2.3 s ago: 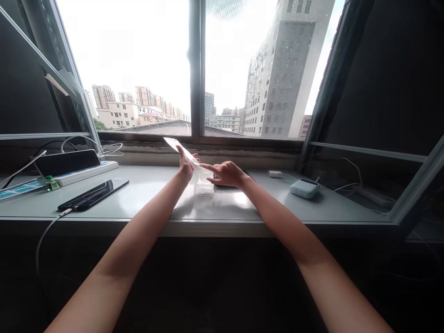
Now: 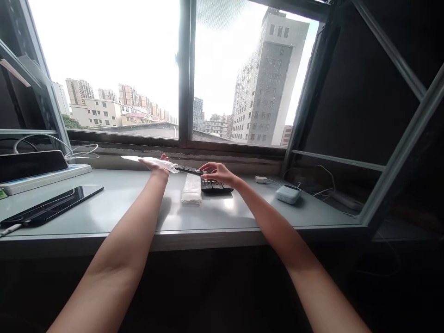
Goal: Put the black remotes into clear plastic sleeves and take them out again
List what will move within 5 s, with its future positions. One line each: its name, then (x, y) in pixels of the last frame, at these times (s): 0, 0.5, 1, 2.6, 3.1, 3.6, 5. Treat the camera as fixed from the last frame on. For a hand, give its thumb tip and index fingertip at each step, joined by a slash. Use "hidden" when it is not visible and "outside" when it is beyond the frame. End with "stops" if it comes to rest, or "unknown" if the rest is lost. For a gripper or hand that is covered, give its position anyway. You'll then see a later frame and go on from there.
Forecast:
black remote control: (190, 170) (187, 173) (185, 173) (181, 167) (195, 161) (185, 168) (185, 165)
clear plastic sleeve: (151, 163) (153, 163) (154, 163) (168, 156) (193, 152) (182, 165) (184, 164)
left hand: (140, 160)/(153, 156) (147, 160)/(163, 154) (145, 160)/(157, 154) (158, 152)/(176, 146) (192, 147)/(207, 151) (177, 149)/(185, 149) (183, 158)/(188, 156)
right hand: (200, 178)/(199, 173) (199, 178)/(200, 171) (195, 176)/(199, 172) (192, 182)/(192, 158) (195, 173)/(195, 153) (195, 183)/(189, 165) (199, 176)/(191, 176)

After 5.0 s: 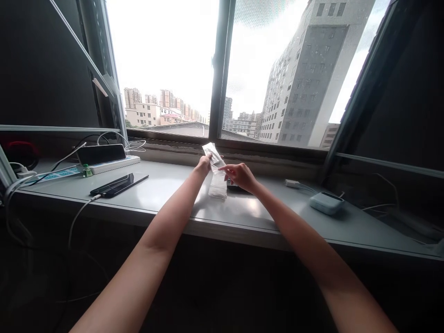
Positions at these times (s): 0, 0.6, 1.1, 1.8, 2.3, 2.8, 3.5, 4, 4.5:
black remote control: (215, 160) (171, 172) (171, 173) (168, 175) stops
clear plastic sleeve: (214, 159) (171, 173) (171, 174) (167, 176) stops
clear plastic sleeve: hidden hidden (218, 180) (238, 165) (236, 162) (231, 158) (208, 152) (226, 146) (224, 152)
left hand: (212, 154)/(216, 153) (177, 170)/(174, 171) (185, 164)/(181, 164) (239, 166)/(236, 171) unknown
right hand: (226, 172)/(218, 171) (213, 189)/(212, 184) (223, 177)/(220, 179) (239, 165)/(240, 165) (242, 163)/(238, 155) (235, 174)/(223, 162) (232, 174)/(218, 159) (236, 166)/(228, 152) (238, 165)/(232, 153)

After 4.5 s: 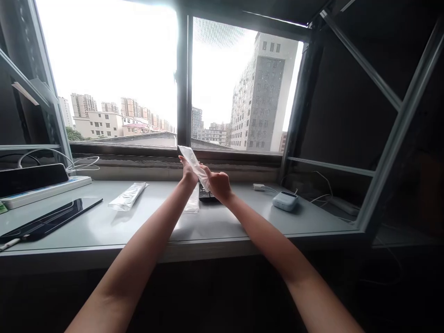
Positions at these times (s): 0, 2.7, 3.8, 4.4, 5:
black remote control: hidden (231, 194) (196, 177) (188, 178) (190, 176)
clear plastic sleeve: (194, 165) (173, 167) (167, 167) (169, 163) (176, 169)
left hand: (180, 154)/(194, 152) (169, 164)/(178, 160) (163, 167)/(175, 160) (170, 163)/(180, 164) unknown
right hand: (208, 177)/(201, 164) (224, 195)/(224, 191) (205, 186)/(201, 174) (194, 188)/(193, 173) (198, 186)/(202, 164)

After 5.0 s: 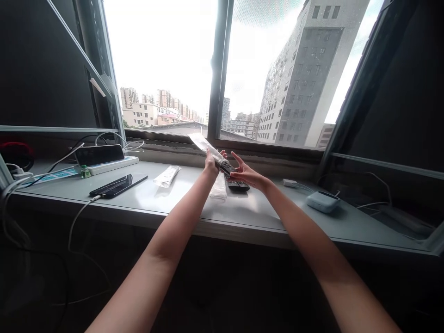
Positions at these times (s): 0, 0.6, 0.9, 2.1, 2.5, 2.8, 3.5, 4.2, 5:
black remote control: (221, 163) (219, 168) (219, 166) (232, 168) (202, 160) (181, 176) (181, 182) (176, 178) (176, 178)
clear plastic sleeve: (207, 156) (212, 162) (214, 162) (232, 167) (203, 160) (181, 177) (181, 184) (175, 179) (175, 179)
clear plastic sleeve: hidden hidden hidden hidden hidden hidden hidden (220, 178) (239, 167)
right hand: (228, 173)/(232, 153) (227, 180)/(219, 165) (227, 179)/(222, 158) (233, 169)/(227, 161) (227, 180)/(218, 185) (229, 182)/(220, 186) (217, 193)/(214, 189) (227, 173)/(224, 173) (238, 170)/(239, 168)

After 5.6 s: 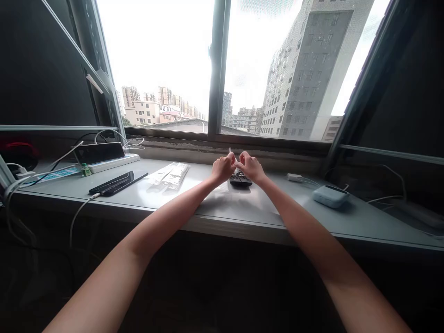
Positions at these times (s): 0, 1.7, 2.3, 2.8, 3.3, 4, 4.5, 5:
black remote control: (245, 180) (244, 178) (241, 173) (218, 155) (215, 167) (215, 156) (223, 154) (225, 149)
clear plastic sleeve: (235, 161) hidden (200, 149) (190, 154) (190, 152) (190, 148) (201, 142) (209, 140)
right hand: (237, 164)/(238, 163) (236, 175)/(238, 170) (246, 179)/(247, 176) (231, 167)/(224, 155) (233, 175)/(223, 164) (225, 168)/(223, 156) (225, 164)/(226, 152) (228, 161)/(229, 153)

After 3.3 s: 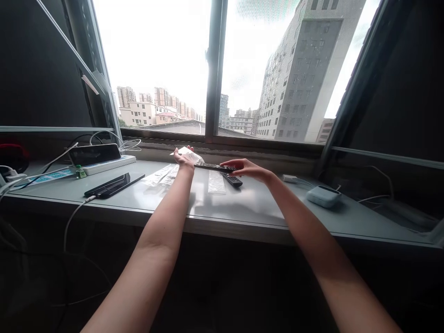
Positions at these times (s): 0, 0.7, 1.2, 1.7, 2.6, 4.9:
black remote control: (213, 168) (213, 158) (220, 156) (222, 152) (219, 155) (196, 173)
clear plastic sleeve: (187, 153) (187, 149) (198, 144) (207, 142) (213, 151) (195, 175)
right hand: (230, 176)/(220, 165) (222, 170)/(220, 157) (222, 165)/(223, 153) (225, 163)/(226, 155) (223, 169)/(224, 149) (218, 194)/(214, 185)

